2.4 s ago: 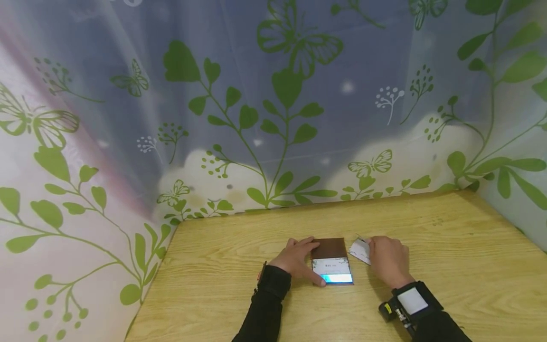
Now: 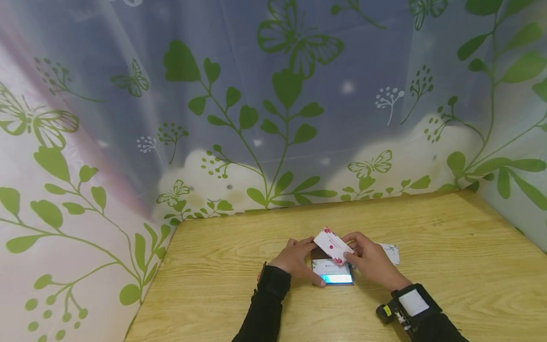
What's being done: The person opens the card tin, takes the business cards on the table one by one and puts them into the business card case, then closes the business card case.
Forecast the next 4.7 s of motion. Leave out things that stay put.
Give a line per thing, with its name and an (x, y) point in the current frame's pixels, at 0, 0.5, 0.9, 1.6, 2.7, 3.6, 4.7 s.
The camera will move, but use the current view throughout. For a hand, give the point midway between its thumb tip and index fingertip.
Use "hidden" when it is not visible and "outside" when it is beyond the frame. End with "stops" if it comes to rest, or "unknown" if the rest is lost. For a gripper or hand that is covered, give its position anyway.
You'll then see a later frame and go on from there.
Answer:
white business card with red flowers: (333, 246) (331, 249) (331, 252) (332, 259) (331, 266) stops
right hand: (340, 243) (339, 246) (338, 248) (338, 251) (337, 259) stops

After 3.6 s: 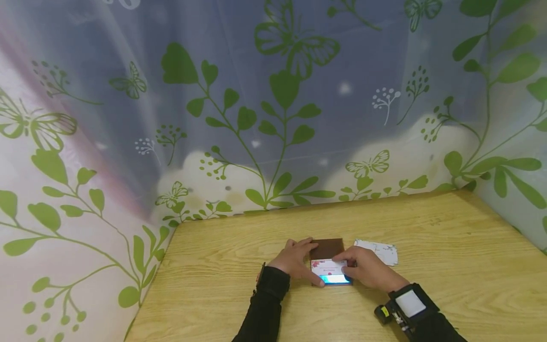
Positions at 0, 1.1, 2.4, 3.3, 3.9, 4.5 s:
right hand: (334, 260) (334, 261) (335, 258) (335, 262) (338, 258) (359, 244)

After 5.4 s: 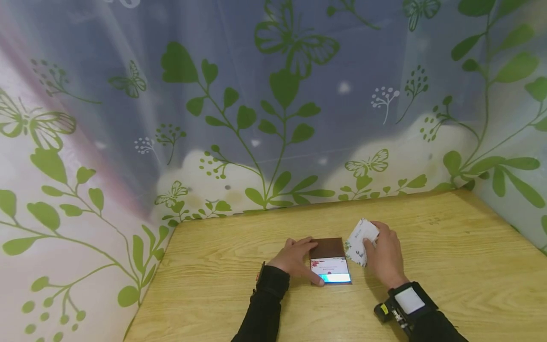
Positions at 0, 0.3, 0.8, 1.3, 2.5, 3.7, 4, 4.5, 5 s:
white business card with gray print: (363, 235) (363, 235) (362, 234) (358, 233) (335, 237) (330, 255) (331, 256) (332, 252) (328, 263)
right hand: (365, 228) (363, 230) (357, 229) (353, 227) (342, 234) (336, 246) (336, 247) (336, 244) (333, 252)

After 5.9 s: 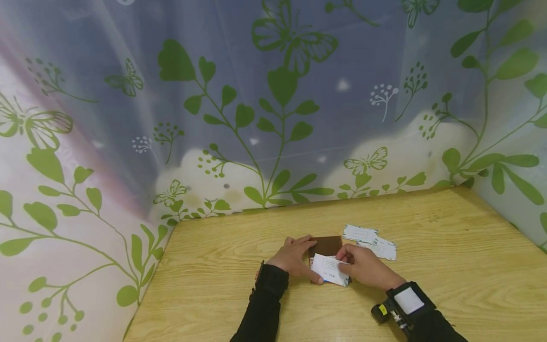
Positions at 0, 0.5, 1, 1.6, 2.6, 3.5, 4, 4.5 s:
white business card with gray print: (331, 270) (330, 261) (330, 255) (329, 261) stops
white business card with leafy border: (361, 234) (361, 234) (361, 234) (361, 234) (361, 234) (361, 234) (360, 233) (356, 246)
right hand: (335, 258) (335, 251) (338, 244) (335, 251) (333, 256) (333, 255) (346, 241) (350, 247)

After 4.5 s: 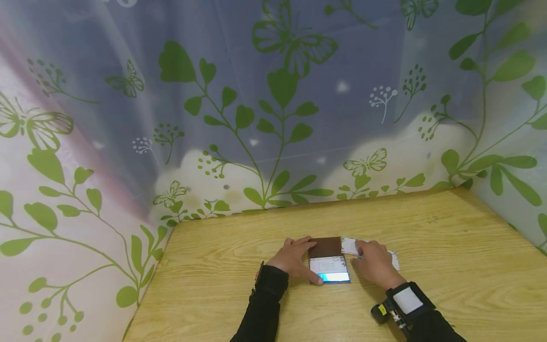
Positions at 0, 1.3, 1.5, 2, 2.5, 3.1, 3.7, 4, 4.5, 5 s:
white business card with leafy border: (356, 247) (353, 238) (349, 237) (344, 237) (335, 240) (329, 246) (328, 255) (327, 259) stops
right hand: (350, 248) (350, 236) (349, 233) (345, 236) (343, 236) (337, 241) (335, 246) (333, 249) stops

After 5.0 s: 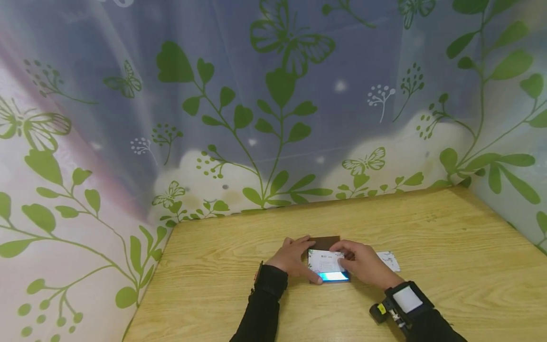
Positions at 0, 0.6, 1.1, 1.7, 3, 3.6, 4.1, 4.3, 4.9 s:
white business card with leafy border: (387, 260) (387, 260) (387, 260) (387, 260) (359, 260) (361, 262) (370, 250) (371, 246) (356, 238)
right hand: (332, 251) (332, 252) (332, 252) (332, 256) (354, 244) (354, 249) (363, 245) (367, 238) (356, 233)

